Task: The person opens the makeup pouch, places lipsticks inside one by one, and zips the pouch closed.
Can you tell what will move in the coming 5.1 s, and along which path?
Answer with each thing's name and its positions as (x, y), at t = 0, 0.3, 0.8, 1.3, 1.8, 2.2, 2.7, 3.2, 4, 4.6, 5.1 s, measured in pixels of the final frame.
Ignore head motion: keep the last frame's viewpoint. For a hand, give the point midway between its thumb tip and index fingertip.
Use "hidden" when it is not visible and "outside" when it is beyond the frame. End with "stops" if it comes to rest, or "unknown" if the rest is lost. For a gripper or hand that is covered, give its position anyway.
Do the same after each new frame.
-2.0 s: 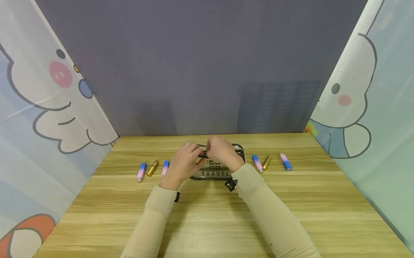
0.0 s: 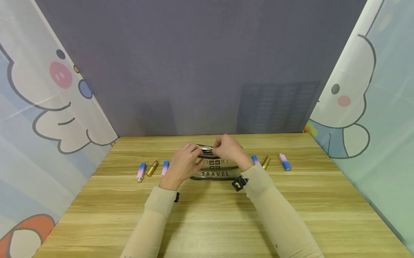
right hand: (214, 154) (217, 153) (218, 152) (221, 152) (224, 150) (224, 149) (227, 149) (231, 149) (233, 149) stops

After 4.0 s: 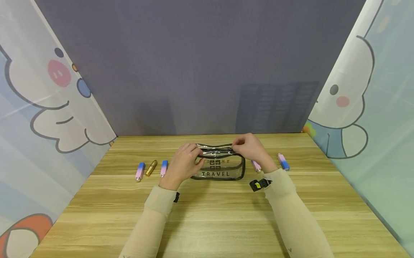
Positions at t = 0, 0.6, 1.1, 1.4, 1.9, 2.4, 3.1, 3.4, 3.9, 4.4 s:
left hand: (202, 160) (202, 160) (203, 160) (211, 160) (223, 159) stops
right hand: (233, 148) (235, 149) (236, 148) (236, 148) (235, 148) (235, 148) (239, 148) (242, 148) (244, 149) (246, 151)

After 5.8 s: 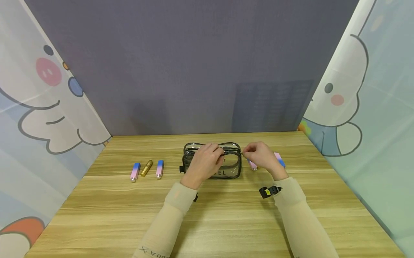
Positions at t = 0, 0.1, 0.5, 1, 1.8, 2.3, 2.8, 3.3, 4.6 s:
left hand: (222, 158) (222, 158) (223, 158) (222, 158) (223, 158) (221, 158) (211, 160) (203, 160) (195, 159)
right hand: (244, 155) (244, 155) (245, 158) (245, 161) (245, 165) (245, 165) (245, 165) (245, 165) (247, 156)

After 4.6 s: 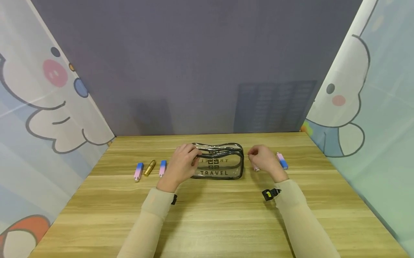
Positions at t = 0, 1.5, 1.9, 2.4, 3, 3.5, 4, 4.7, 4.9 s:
gold lipstick: hidden hidden (257, 157) (257, 157) (255, 158) (253, 154) (250, 149) (246, 145) (244, 144)
right hand: (249, 156) (264, 162) (263, 163) (263, 164) (259, 162) (257, 158) (254, 153) (251, 148) (248, 147)

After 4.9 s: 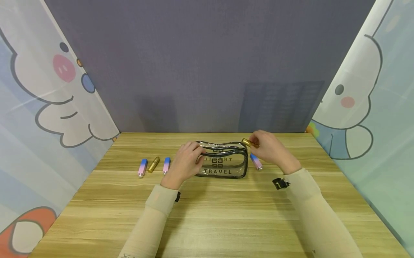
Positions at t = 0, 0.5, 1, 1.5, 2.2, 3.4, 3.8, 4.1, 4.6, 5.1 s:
gold lipstick: (249, 143) (244, 141) (238, 139) (234, 137) (225, 139) (219, 146) (218, 146) (214, 156) (207, 174) (207, 174)
right hand: (253, 146) (247, 144) (240, 141) (235, 140) (225, 141) (219, 149) (219, 149) (220, 149) (225, 148) (235, 146)

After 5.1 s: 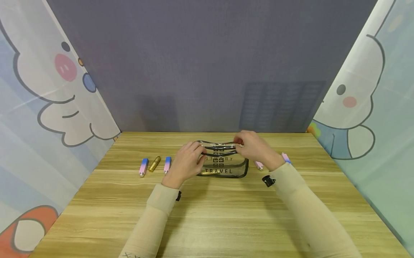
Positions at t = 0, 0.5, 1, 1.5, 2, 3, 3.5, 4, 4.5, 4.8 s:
blue and pink lipstick: (259, 165) (259, 165) (259, 165) (259, 165) (257, 160) (255, 161) (254, 161) (254, 159) (254, 155) (254, 151)
right hand: (235, 145) (247, 143) (253, 147) (255, 153) (257, 163) (257, 163) (256, 164) (255, 160) (255, 157) (255, 153)

